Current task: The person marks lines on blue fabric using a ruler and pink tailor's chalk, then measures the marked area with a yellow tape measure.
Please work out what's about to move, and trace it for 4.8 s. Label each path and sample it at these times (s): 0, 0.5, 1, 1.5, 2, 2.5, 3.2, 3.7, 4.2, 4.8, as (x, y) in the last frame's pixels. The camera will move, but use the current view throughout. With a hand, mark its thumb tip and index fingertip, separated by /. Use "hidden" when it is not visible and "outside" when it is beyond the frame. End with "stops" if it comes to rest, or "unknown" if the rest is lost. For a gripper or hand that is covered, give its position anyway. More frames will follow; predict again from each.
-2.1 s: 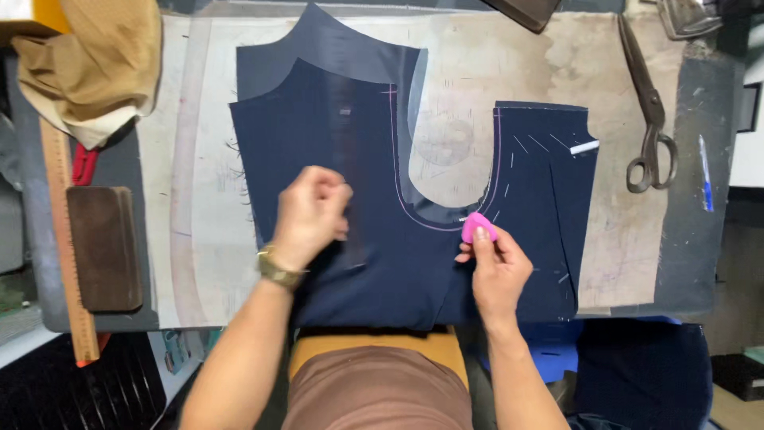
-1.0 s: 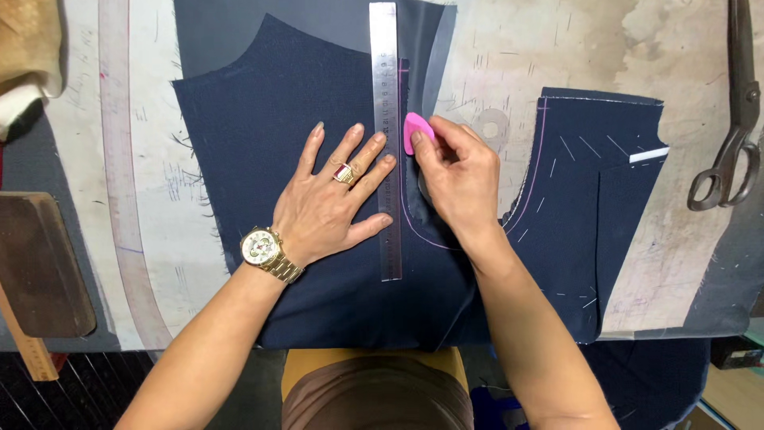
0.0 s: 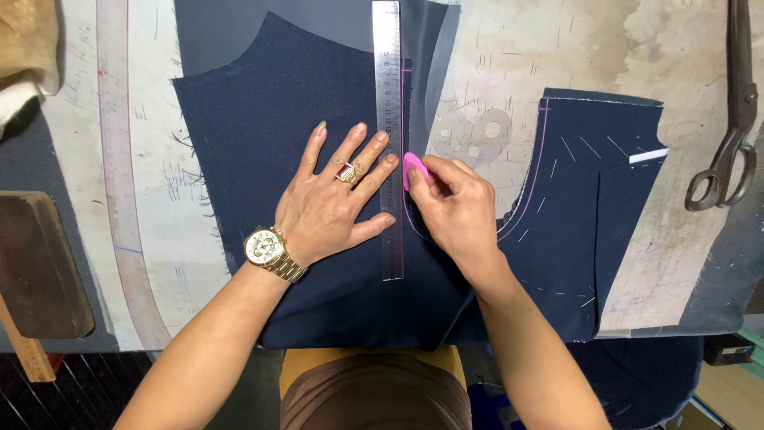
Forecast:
metal ruler: (389, 140) (389, 140) (390, 141) (390, 140) (388, 141) (389, 142) (344, 145) (348, 135) (152, 194) (122, 231)
pink tailor's chalk: (413, 170) (415, 142) (413, 158) (416, 164) (413, 186) (413, 178) (615, 253) (620, 247) (600, 311) (263, 190)
left hand: (397, 216)/(398, 156) (397, 217)/(398, 157) (398, 215)/(397, 158) (400, 216)/(399, 157) (398, 214)/(398, 156) (400, 216)/(398, 157) (297, 224)/(294, 189) (352, 214)/(323, 227) (173, 280)/(143, 269) (277, 193)/(267, 182)
right hand: (415, 174)/(417, 163) (416, 144)/(419, 133) (412, 160)/(413, 153) (416, 168)/(419, 159) (414, 191)/(413, 185) (415, 184)/(419, 175) (621, 259)/(621, 263) (617, 247)/(619, 247) (599, 318)/(599, 299) (434, 193)/(438, 180)

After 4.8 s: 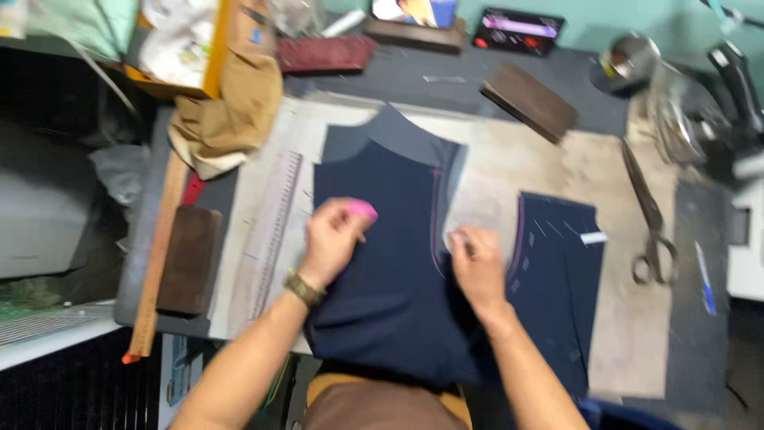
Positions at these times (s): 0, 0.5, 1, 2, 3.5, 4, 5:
navy blue fabric garment piece: (418, 293) (418, 293) (418, 293) (418, 293) outside (502, 231) (443, 192)
clear plastic French curve: (480, 219) (478, 185) (481, 206) (316, 212) hidden hidden (246, 228)
left hand: (369, 214)/(366, 207) (274, 38)/(270, 23) (422, 226)/(428, 220) (310, 226)/(302, 215) outside (400, 280)/(407, 278) (327, 164)/(321, 164)
right hand: (453, 235)/(456, 228) (457, 216)/(472, 193) (456, 239)/(472, 215) (526, 286)/(524, 284) unknown

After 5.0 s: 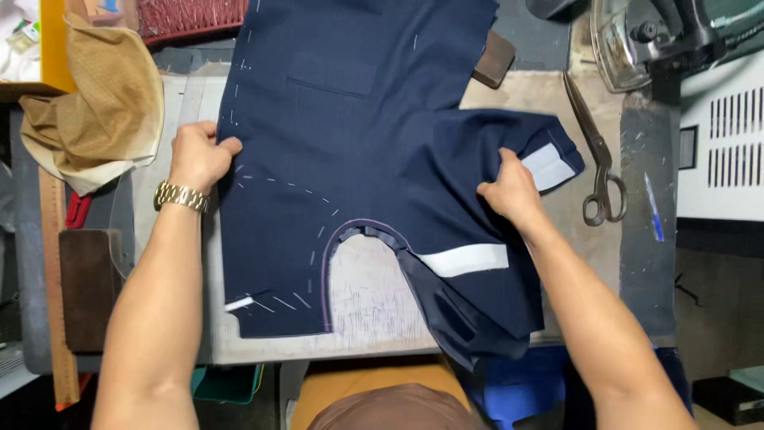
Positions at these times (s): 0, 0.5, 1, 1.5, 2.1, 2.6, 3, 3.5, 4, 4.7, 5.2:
navy blue fabric garment piece: (376, 155) (376, 130) (386, 146) (394, 148) (388, 160) (391, 158) (390, 159) (394, 161) (377, 155) (379, 169) (379, 169)
left hand: (236, 146)/(229, 146) (253, 184)/(225, 176) (331, 252)/(342, 242) (400, 244)/(407, 228) (377, 259)/(383, 255) (433, 268)/(439, 265) (453, 293)/(454, 261) (440, 346)/(413, 316) (250, 246)/(216, 229) (298, 188)/(303, 168) (320, 187)/(316, 163)
right hand: (487, 180)/(508, 148) (425, 229)/(432, 203) (412, 289)/(427, 267) (435, 279)/(436, 262) (415, 303)/(426, 284) (467, 260)/(470, 247) (483, 250)/(485, 237) (462, 268)/(461, 253) (516, 234)/(550, 217) (466, 207)/(468, 191) (456, 216)/(463, 199)

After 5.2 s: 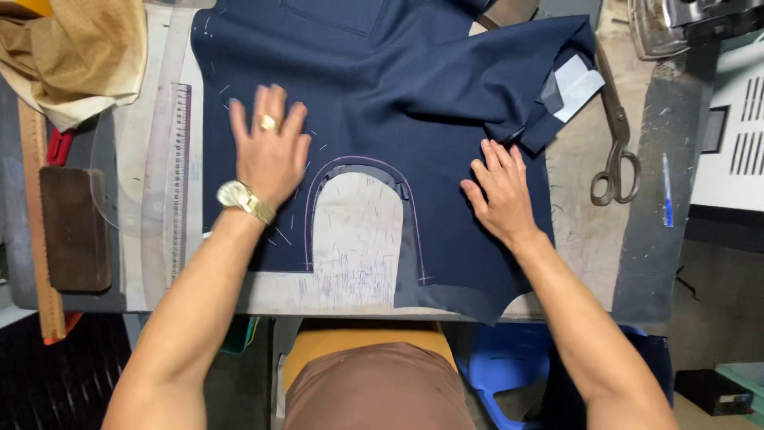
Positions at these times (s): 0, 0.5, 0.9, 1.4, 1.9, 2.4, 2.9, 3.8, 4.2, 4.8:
navy blue fabric garment piece: (376, 119) (376, 118) (373, 116) (373, 116) (373, 116) (371, 123) (382, 134) (393, 150) (402, 139) (385, 138)
left hand: (314, 134)/(311, 107) (398, 210)/(405, 190) (398, 251)/(408, 233) (291, 219)/(281, 190) (304, 169)/(307, 140) (406, 262)/(418, 249) (316, 259)/(323, 250) (398, 300)/(411, 291) (456, 293)/(470, 268) (439, 304)/(446, 277)
right hand: (459, 180)/(469, 162) (419, 217)/(428, 208) (445, 204)/(456, 185) (452, 193)/(467, 171) (409, 152)/(418, 128) (450, 181)/(460, 165) (475, 202)/(494, 184) (442, 323)/(438, 319) (519, 284)/(545, 271) (533, 261)/(556, 250)

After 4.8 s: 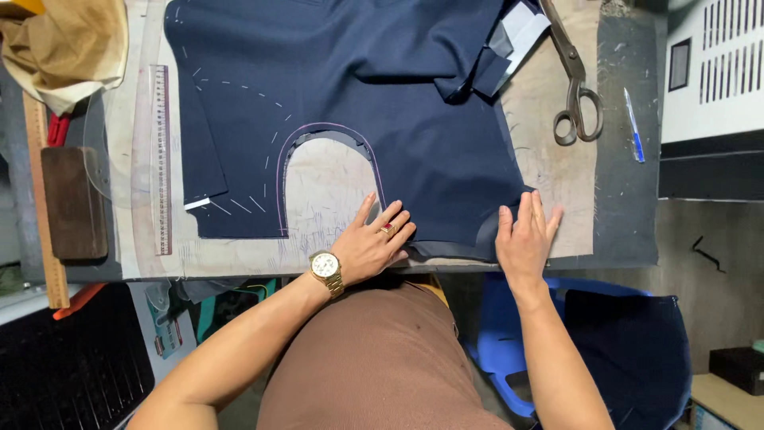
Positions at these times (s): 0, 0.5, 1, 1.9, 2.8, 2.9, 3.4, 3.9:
left hand: (411, 252)/(415, 224) (371, 206)/(376, 190) (403, 236)/(405, 216) (258, 157)/(248, 132) (296, 116)/(304, 93) (313, 137)/(324, 117) (355, 185)/(363, 163) (262, 212)/(253, 186)
right hand: (504, 207)/(524, 193) (464, 145)/(470, 134) (493, 99)/(514, 79) (393, 199)/(404, 177) (405, 151)/(421, 136) (403, 143)/(418, 127) (393, 153)/(403, 139) (396, 204)/(409, 183)

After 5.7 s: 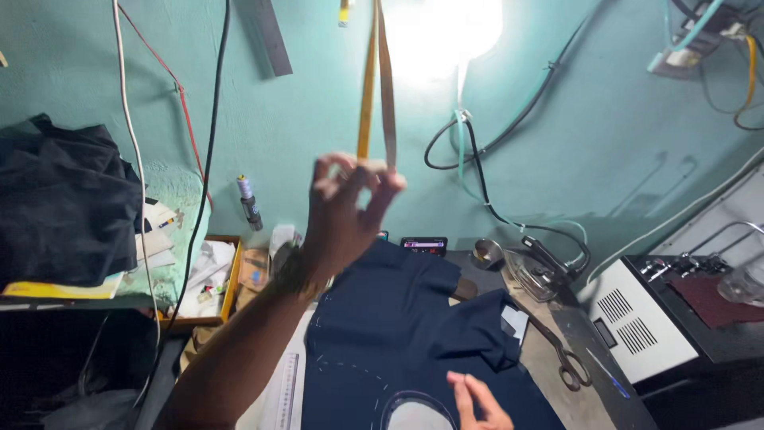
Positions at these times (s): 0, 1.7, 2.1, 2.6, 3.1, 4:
yellow tape measure: (376, 119) (318, 400) (286, 392) (330, 421) (301, 415) (283, 420)
left hand: (400, 179)/(388, 184) (260, 289)/(275, 265) outside (258, 411)/(253, 421) (338, 428)/(343, 419) outside
right hand: (460, 379)/(452, 373) outside outside outside outside outside

